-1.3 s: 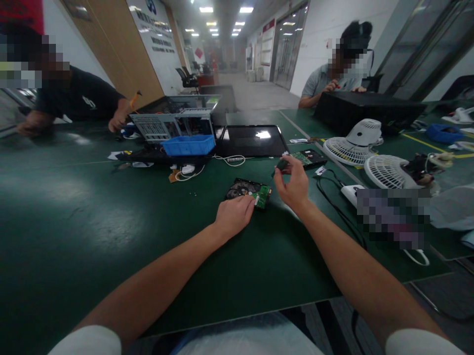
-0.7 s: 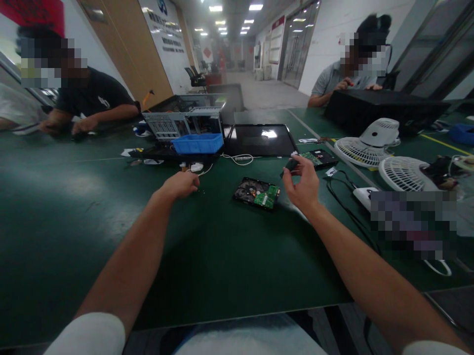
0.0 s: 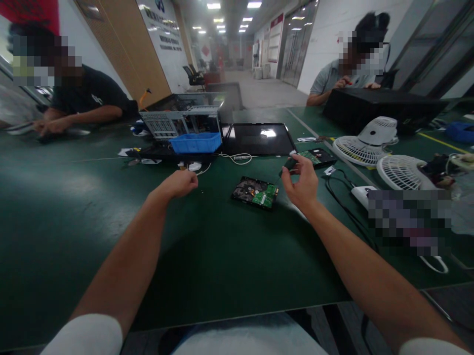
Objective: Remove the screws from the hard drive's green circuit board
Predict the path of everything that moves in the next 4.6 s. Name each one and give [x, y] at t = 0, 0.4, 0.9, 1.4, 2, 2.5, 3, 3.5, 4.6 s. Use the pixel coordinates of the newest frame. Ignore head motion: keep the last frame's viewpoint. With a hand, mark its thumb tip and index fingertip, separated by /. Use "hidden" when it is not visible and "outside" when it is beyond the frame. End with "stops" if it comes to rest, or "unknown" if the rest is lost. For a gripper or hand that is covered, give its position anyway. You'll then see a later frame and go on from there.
dark green-handled screwdriver: [289, 165] [288, 166] [289, 166] [289, 164] [289, 165] [289, 165] [291, 166] [285, 172] [281, 171]
tiny silver screw: [197, 186] [230, 186] hidden hidden hidden hidden hidden hidden hidden
left hand: [195, 185]/[195, 186] [227, 186]/[230, 184] [268, 193]/[273, 194] [267, 194]/[275, 195] [267, 194]/[272, 194] [266, 193]/[270, 193] [254, 205]/[258, 199] [258, 210]/[261, 195] [258, 211]/[259, 194]
right hand: [285, 170]/[292, 155] [285, 170]/[292, 155] [285, 170]/[291, 155] [285, 171]/[291, 156] [285, 171]/[291, 156] [285, 170]/[291, 156] [286, 170]/[293, 156] [280, 175]/[287, 162] [276, 177]/[283, 161]

